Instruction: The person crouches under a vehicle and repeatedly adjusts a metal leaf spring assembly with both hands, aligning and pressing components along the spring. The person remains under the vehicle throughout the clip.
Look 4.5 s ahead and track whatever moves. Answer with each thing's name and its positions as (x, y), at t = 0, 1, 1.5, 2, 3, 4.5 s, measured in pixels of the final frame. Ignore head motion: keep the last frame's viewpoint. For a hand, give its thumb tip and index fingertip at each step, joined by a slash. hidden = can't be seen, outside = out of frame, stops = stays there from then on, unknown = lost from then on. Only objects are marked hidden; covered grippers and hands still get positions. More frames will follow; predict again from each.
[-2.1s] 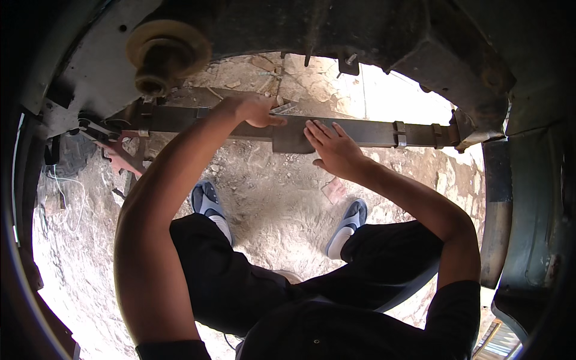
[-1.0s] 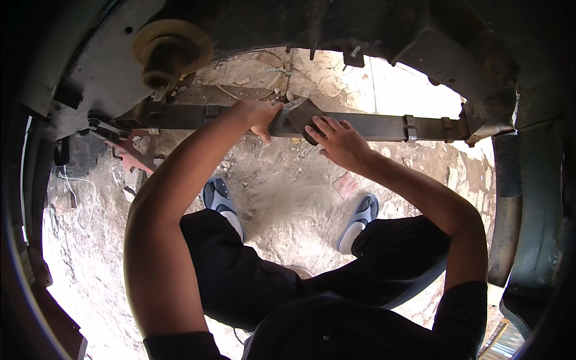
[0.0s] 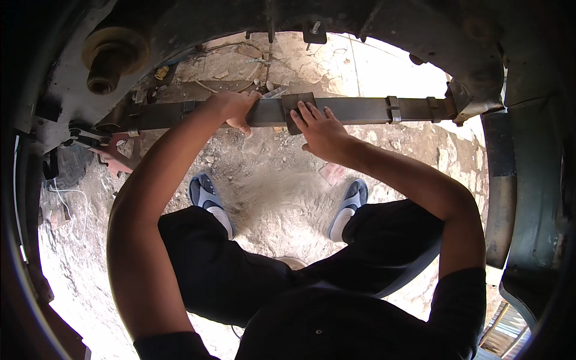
right hand: (306, 143)/(295, 109) (305, 142)/(294, 105) (307, 148)/(295, 106) (306, 148)/(295, 108) (305, 148)/(297, 107) (291, 133)/(287, 109)

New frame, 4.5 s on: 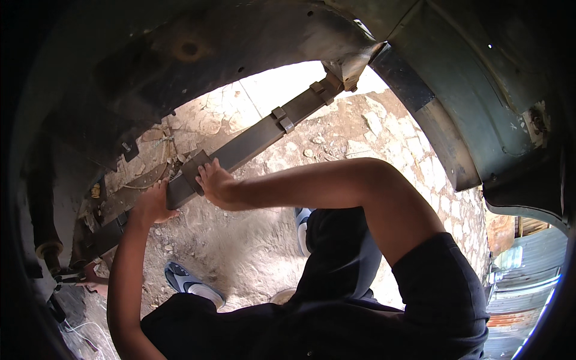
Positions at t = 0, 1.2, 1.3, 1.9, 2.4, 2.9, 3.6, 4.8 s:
left hand: (177, 216)/(162, 178) (170, 212)/(161, 177) (176, 210)/(166, 175) (173, 215)/(162, 179) (174, 212)/(164, 176) (177, 212)/(166, 176) (178, 213)/(166, 177) (178, 199)/(170, 170)
right hand: (211, 194)/(198, 175) (212, 188)/(199, 178) (217, 182)/(201, 170) (208, 184)/(197, 175) (217, 181)/(196, 170) (231, 195)/(201, 171) (224, 199)/(198, 173) (221, 193)/(196, 181)

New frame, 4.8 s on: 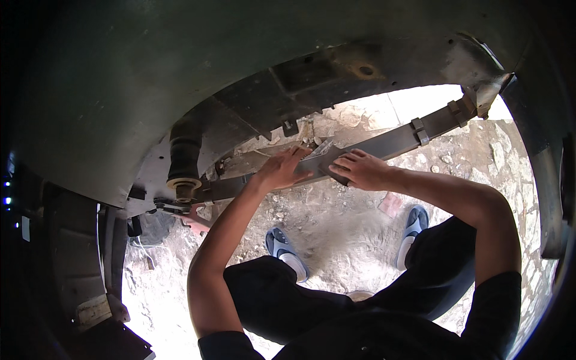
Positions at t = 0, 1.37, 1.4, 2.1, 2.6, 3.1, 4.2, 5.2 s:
left hand: (310, 177)/(308, 149) (303, 161)/(273, 114) (303, 159)/(272, 113) (294, 146)/(281, 113) (286, 139)/(270, 109) (290, 141)/(270, 109) (291, 140)/(278, 111) (294, 139)/(284, 117)

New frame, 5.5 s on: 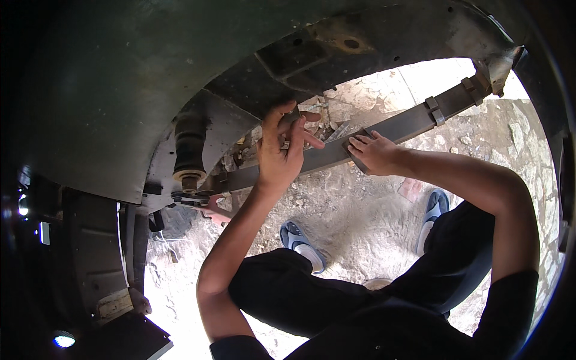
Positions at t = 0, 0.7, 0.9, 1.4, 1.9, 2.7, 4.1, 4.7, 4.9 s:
left hand: (299, 124)/(288, 101) (300, 127)/(290, 102) (304, 128)/(292, 101) (301, 128)/(281, 96) (307, 132)/(291, 99) (307, 129)/(288, 98) (308, 126)/(293, 98) (310, 127)/(300, 100) (310, 132)/(298, 102)

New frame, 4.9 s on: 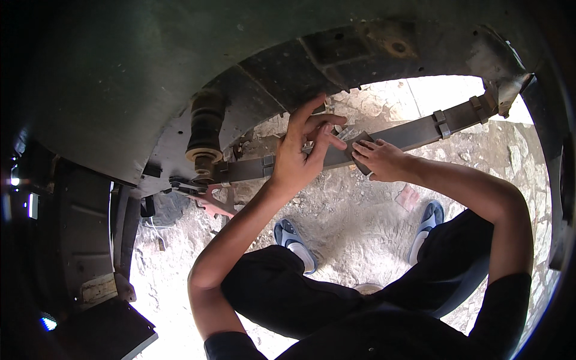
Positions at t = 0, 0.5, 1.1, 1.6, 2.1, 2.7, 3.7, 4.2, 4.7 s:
dark brown square pad: (365, 153) (364, 156) (364, 154) (366, 119) (365, 143) (369, 137) (358, 145) (355, 122) (358, 146)
left hand: (327, 127)/(319, 95) (314, 123)/(298, 87) (313, 122)/(299, 86) (316, 120)/(300, 85) (317, 115)/(303, 88) (318, 117)/(307, 87) (321, 120)/(309, 88) (323, 121)/(312, 87) (320, 116)/(309, 88)
right hand: (372, 177)/(355, 151) (366, 177)/(347, 144) (372, 177)/(352, 147) (365, 129)/(358, 107) (369, 158)/(354, 142) (362, 140)/(352, 125) (373, 162)/(354, 146) (369, 129)/(346, 118) (368, 157)/(347, 144)

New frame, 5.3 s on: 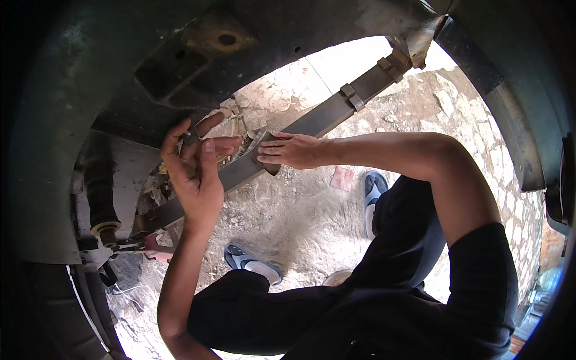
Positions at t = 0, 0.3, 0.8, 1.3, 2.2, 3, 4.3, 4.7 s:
dark brown square pad: (271, 153) (257, 139) (270, 148) (275, 128) (276, 148) (276, 150) (274, 146) (278, 140)
left hand: (207, 141)/(185, 116) (211, 143)/(186, 117) (206, 144)/(181, 119) (200, 143)/(183, 121) (207, 136)/(197, 116) (215, 142)/(193, 115) (214, 146)/(199, 122) (214, 150)/(187, 117)
right hand: (284, 163)/(257, 158) (269, 152)/(241, 144) (284, 162)/(263, 156) (270, 141)/(254, 128) (287, 161)/(264, 155) (287, 166)/(261, 157) (288, 162)/(264, 155) (286, 155)/(265, 145)

